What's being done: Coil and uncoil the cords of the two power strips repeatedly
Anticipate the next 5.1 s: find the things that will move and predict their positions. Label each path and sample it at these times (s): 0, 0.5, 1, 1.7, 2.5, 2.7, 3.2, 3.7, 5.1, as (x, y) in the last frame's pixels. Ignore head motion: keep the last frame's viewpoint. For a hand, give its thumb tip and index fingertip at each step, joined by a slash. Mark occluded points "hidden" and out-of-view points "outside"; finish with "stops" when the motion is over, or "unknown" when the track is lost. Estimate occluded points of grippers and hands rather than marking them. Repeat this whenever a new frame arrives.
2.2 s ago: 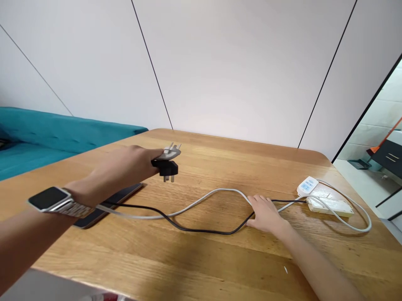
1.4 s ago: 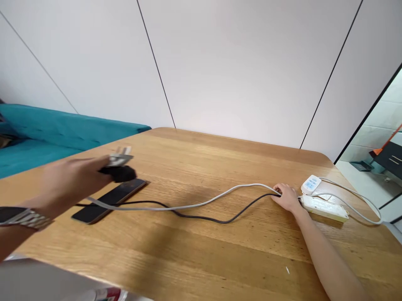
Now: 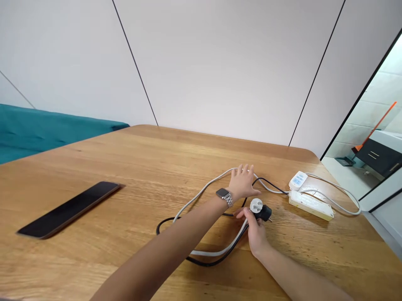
cream power strip with black cord: (311, 205) (290, 209) (276, 217) (286, 234) (290, 243) (289, 241) (298, 248) (302, 249) (176, 158)
small white power strip with white cord: (298, 180) (297, 179) (297, 180) (297, 180) (298, 180) (297, 179) (299, 177) (289, 193) (179, 144)
left hand: (257, 192)/(251, 165) (232, 171)/(228, 174) (256, 207)/(251, 214) (259, 181)/(264, 174) (247, 165)/(247, 174) (233, 166)/(234, 176) (232, 178)/(231, 185) (293, 290)/(298, 241) (208, 190)/(208, 179)
right hand: (245, 207)/(238, 219) (258, 190)/(254, 201) (263, 176)/(265, 192) (275, 180)/(257, 200) (262, 179)/(259, 188) (268, 181)/(266, 191) (276, 183)/(282, 176) (286, 196)/(284, 190) (298, 199)/(303, 213)

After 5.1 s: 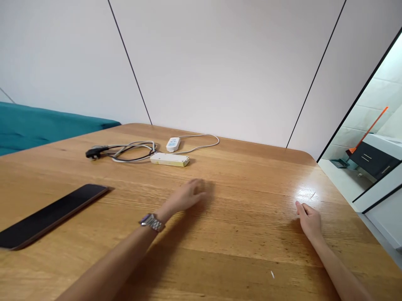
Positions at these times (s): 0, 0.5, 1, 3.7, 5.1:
right hand: (297, 202)/(301, 217) (292, 196)/(296, 211) (292, 197)/(295, 210) (291, 198)/(293, 210) (289, 199)/(291, 210)

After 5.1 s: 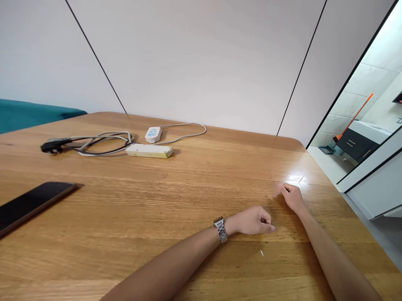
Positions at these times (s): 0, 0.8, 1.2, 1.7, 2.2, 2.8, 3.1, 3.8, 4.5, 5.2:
right hand: (278, 185)/(280, 195) (278, 185)/(280, 195) (278, 185)/(280, 195) (278, 185)/(280, 195) (278, 185)/(280, 196) (278, 185)/(280, 195) (278, 185)/(280, 195) (278, 185)/(280, 195) (277, 187)/(275, 188) (277, 186)/(275, 190)

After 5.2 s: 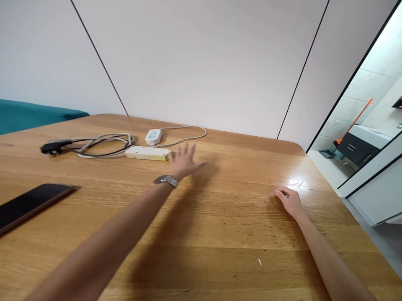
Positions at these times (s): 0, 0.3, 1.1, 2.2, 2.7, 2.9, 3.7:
cream power strip with black cord: (148, 153) (147, 153) (221, 182) (285, 221) (286, 223) (278, 218) (256, 213)
small white power strip with white cord: (154, 136) (154, 136) (142, 136) (131, 135) stops
left hand: (208, 163)/(195, 146) (178, 165)/(165, 154) (244, 217)/(243, 189) (190, 215)/(205, 196) (233, 217)/(240, 199) (230, 199)/(237, 180) (222, 159)/(229, 156)
right hand: (276, 191)/(274, 195) (275, 190)/(274, 196) (274, 191)/(274, 197) (252, 196)/(257, 185) (259, 199)/(258, 184) (251, 217)/(247, 208) (238, 230)/(251, 243)

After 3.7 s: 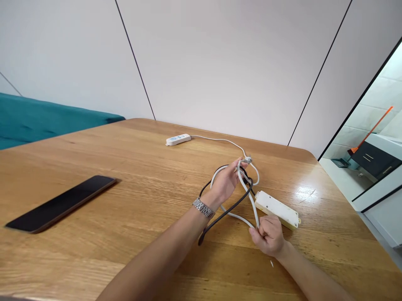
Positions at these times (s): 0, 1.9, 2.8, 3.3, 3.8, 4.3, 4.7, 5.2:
cream power strip with black cord: (277, 210) (273, 215) (272, 215) (275, 216) (271, 217) (222, 187) (212, 187) (219, 187)
left hand: (240, 162)/(246, 160) (214, 194)/(204, 204) (231, 197)/(227, 202) (255, 198)/(255, 208) (217, 213)/(208, 218) (187, 184)/(175, 196) (245, 160)/(253, 173) unknown
right hand: (252, 228)/(264, 243) outside (381, 180)/(392, 195) (382, 180)/(392, 194) (379, 178)/(386, 192) (327, 172)/(323, 178) (243, 226)/(237, 225) (215, 271)/(223, 267)

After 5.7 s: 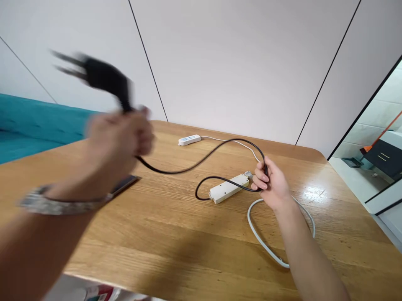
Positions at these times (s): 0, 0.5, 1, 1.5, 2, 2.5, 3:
cream power strip with black cord: (229, 189) (228, 204) (238, 188) (259, 196) (265, 196) (272, 196) (241, 193)
left hand: (177, 126)/(166, 141) (263, 143)/(246, 160) unknown
right hand: (260, 157)/(257, 173) (210, 221)/(232, 209) (209, 208)/(217, 211) (261, 157)/(260, 175) (266, 155)/(263, 174) (274, 152)/(272, 161) (254, 163)/(249, 177)

